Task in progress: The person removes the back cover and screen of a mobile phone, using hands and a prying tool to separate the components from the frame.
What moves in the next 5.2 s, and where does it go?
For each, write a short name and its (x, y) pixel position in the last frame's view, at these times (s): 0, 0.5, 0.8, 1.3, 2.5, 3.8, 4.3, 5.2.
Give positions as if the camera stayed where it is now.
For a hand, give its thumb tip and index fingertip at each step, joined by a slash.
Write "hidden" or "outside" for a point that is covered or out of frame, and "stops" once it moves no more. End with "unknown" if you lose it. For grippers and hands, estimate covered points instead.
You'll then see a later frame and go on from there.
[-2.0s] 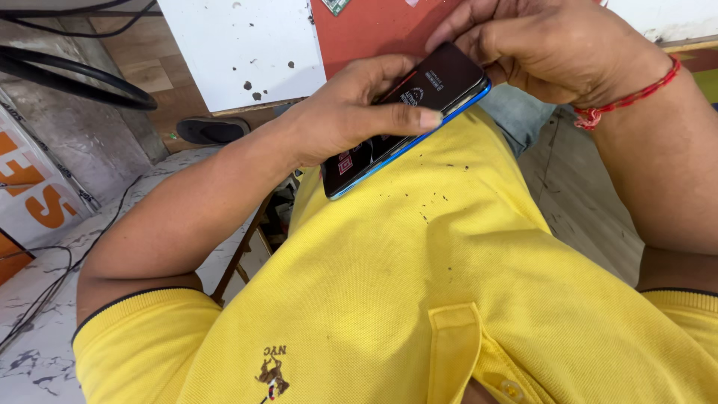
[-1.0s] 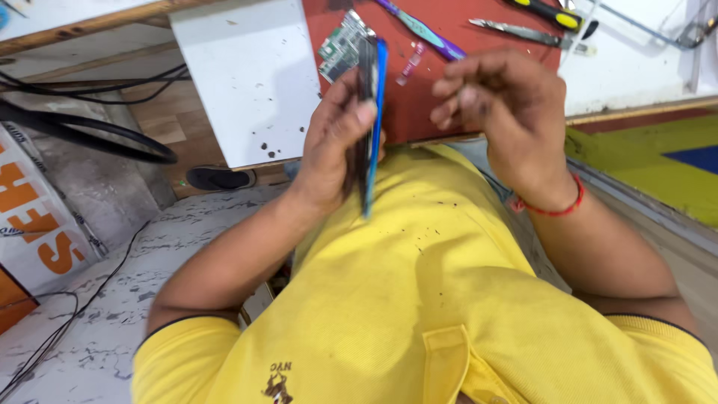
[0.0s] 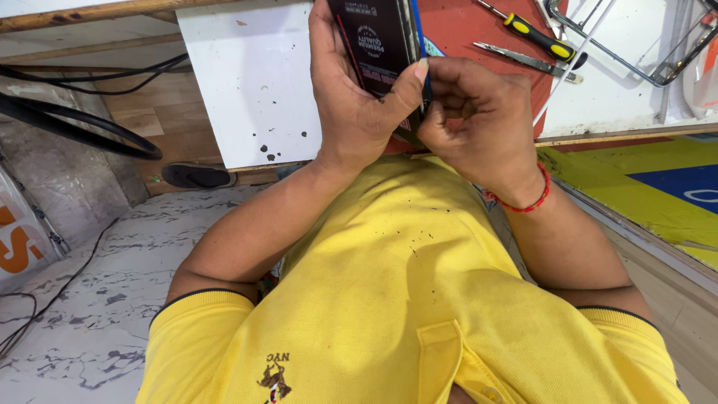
blue phone frame: (399, 50) (372, 44) (372, 44) (362, 51) (408, 149) (410, 180) (412, 180) (398, 158)
black phone screen with printed film: (379, 47) (360, 51) (360, 50) (353, 57) (398, 142) (405, 168) (406, 166) (388, 149)
left hand: (419, 67)/outside (366, 45)/(340, 1) (364, 45)/outside (354, 51)/outside (404, 146)/(451, 114) (417, 154)/(438, 188) (421, 148)/(436, 192) (399, 128)/(452, 143)
right hand: (427, 107)/(418, 66) (440, 132)/(436, 95) (442, 130)/(442, 96) (434, 142)/(443, 94) (461, 113)/(481, 67) (462, 162)/(464, 130) (461, 164)/(462, 131) (445, 137)/(455, 89)

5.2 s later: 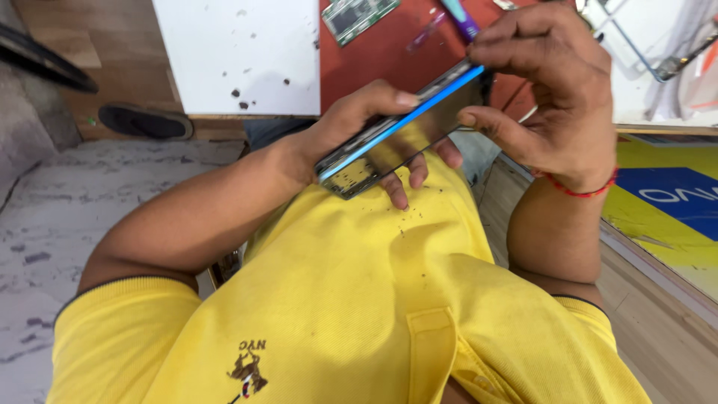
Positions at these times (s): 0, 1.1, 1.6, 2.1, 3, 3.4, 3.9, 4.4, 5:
blue phone frame: (404, 129) (434, 139) (434, 148) (433, 137) (439, 138) (450, 152) (454, 166) (459, 155) (445, 165)
black phone screen with printed film: (395, 117) (422, 128) (419, 135) (423, 119) (428, 124) (443, 130) (449, 143) (450, 138) (437, 146)
left hand: (412, 94)/(463, 121) (430, 111)/(471, 108) (428, 115)/(452, 118) (397, 146)/(411, 132) (412, 162)/(407, 144) (415, 186)/(421, 157) (415, 204)/(417, 178) (403, 197)/(412, 164) (398, 194)/(401, 168)
right hand: (461, 112)/(486, 56) (504, 104)/(521, 51) (497, 115)/(497, 90) (490, 95)/(487, 88) (485, 110)/(477, 110) (499, 124)/(487, 118) (487, 142)/(489, 128) (506, 150)/(508, 133) (474, 165)/(483, 139)

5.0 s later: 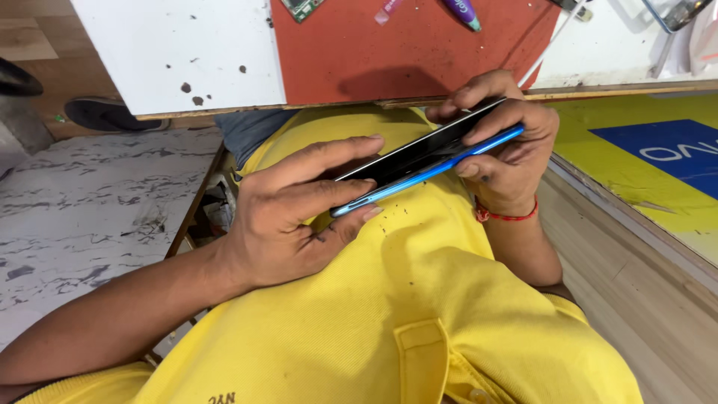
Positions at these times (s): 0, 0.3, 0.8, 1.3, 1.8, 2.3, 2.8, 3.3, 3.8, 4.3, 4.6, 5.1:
blue phone frame: (429, 172) (431, 177) (402, 152) (396, 135) (402, 123) (414, 115) (417, 105) (401, 167) (408, 235) (409, 235) (343, 48) (352, 49)
black phone screen with printed film: (417, 150) (420, 159) (398, 115) (385, 97) (387, 83) (398, 81) (397, 67) (403, 136) (401, 202) (403, 197) (346, 43) (358, 43)
left hand: (377, 211)/(378, 181) (378, 220)/(377, 194) (325, 163)/(339, 146) (311, 145)/(332, 135) (327, 140)/(339, 138) (365, 142)/(371, 143) (372, 129)/(387, 114) (369, 197)/(374, 166) (364, 234)/(371, 206) (371, 224)/(373, 201) (337, 92)/(347, 89) (350, 98)/(258, 5)
right hand: (462, 168)/(471, 135) (462, 166)/(475, 139) (492, 133)/(480, 113) (485, 133)/(483, 113) (524, 112)/(513, 85) (541, 78)/(519, 55) (531, 71)/(520, 52) (501, 163)/(517, 126) (479, 263)/(500, 238) (484, 233)/(498, 209) (395, 152)/(403, 85) (428, 132)/(421, 104)

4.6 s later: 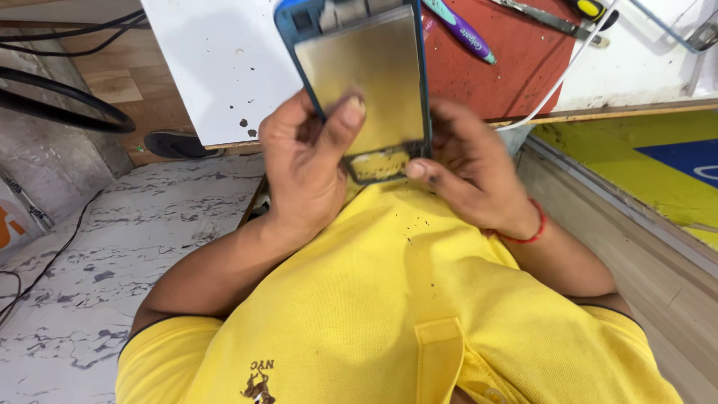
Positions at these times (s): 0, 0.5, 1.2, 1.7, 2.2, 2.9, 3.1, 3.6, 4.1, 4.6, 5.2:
blue phone frame: (363, 81) (372, 80) (415, 161) (406, 141) (398, 130) (432, 89) (454, 96) (431, 138) (430, 141) (428, 152) (416, 161)
black phone screen with printed film: (366, 76) (377, 75) (415, 152) (411, 147) (419, 154) (473, 101) (492, 116) (462, 153) (458, 158) (449, 170) (437, 182)
left hand: (358, 117)/(368, 113) (371, 121)/(296, 52) (412, 190)/(447, 96) (405, 184)/(447, 144) (392, 122)/(450, 134) (345, 136)/(359, 139) (350, 149)/(358, 124) (367, 169)/(337, 177) (386, 170)/(351, 173) (409, 172)/(373, 173) (420, 163)/(394, 158)
right hand: (412, 165)/(418, 107) (444, 147)/(436, 122) (509, 131)/(465, 119) (480, 82)/(482, 54) (442, 141)/(453, 111) (556, 60)/(547, 61) (577, 71)/(571, 67) (522, 136)/(523, 115) (516, 140)/(522, 115) (497, 147)/(494, 131) (484, 165)/(476, 149)

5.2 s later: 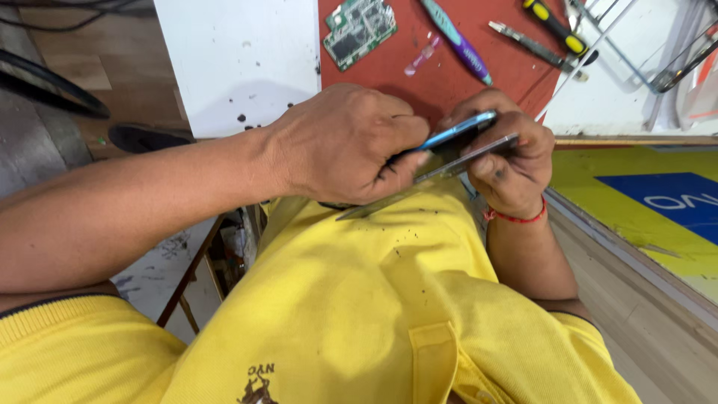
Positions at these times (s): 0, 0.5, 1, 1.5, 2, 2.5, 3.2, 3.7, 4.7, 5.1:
blue phone frame: (415, 155) (404, 145) (407, 147) (407, 152) (404, 156) (393, 145) (406, 73) (386, 53) (402, 103) (389, 87)
black phone screen with printed film: (432, 177) (422, 173) (433, 172) (431, 173) (425, 175) (415, 167) (401, 73) (357, 67) (386, 109) (350, 87)
left hand: (419, 156)/(394, 150) (420, 147)/(404, 132) (367, 153)/(375, 147) (374, 162)/(357, 154) (387, 202)/(381, 138) (385, 201)/(370, 178) (378, 107)/(399, 79) (351, 102)/(363, 89) (377, 131)/(391, 118) (346, 112)/(363, 95)
right hand: (478, 163)/(469, 151) (470, 166)/(462, 155) (488, 166)/(473, 150) (485, 165)/(473, 152) (481, 169)/(466, 156) (449, 158)/(449, 148) (421, 109)/(414, 76) (427, 88)/(430, 79) (460, 82)/(461, 57) (427, 106)/(432, 79)

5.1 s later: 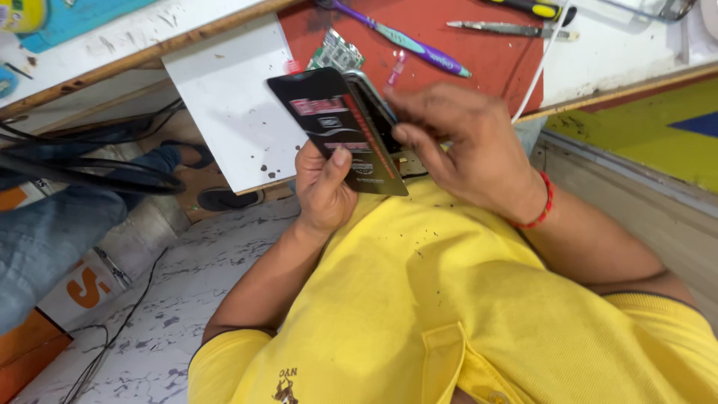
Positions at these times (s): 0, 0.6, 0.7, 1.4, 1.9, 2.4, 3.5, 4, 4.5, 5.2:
blue phone frame: (368, 121) (337, 97) (334, 94) (309, 48) (347, 82) (374, 102) (381, 103) (383, 101) (367, 83) (359, 82)
black phone screen with printed film: (339, 130) (285, 101) (281, 96) (260, 75) (298, 86) (335, 105) (346, 110) (348, 113) (367, 86) (358, 89)
left hand: (341, 152)/(352, 133) (293, 122)/(303, 106) (290, 118)/(297, 97) (271, 101)/(280, 71) (292, 97)/(314, 78) (332, 127)/(352, 113) (344, 134)/(360, 124) (348, 135)/(361, 125) (371, 117)/(381, 101) (336, 94)/(339, 72)
right hand: (404, 127)/(398, 104) (414, 147)/(416, 134) (416, 143)/(413, 129) (392, 113)/(386, 108) (400, 156)/(431, 157) (393, 134)/(427, 134) (422, 136)/(419, 115) (427, 130)/(428, 112) (412, 134)/(412, 124) (418, 129)/(429, 82)

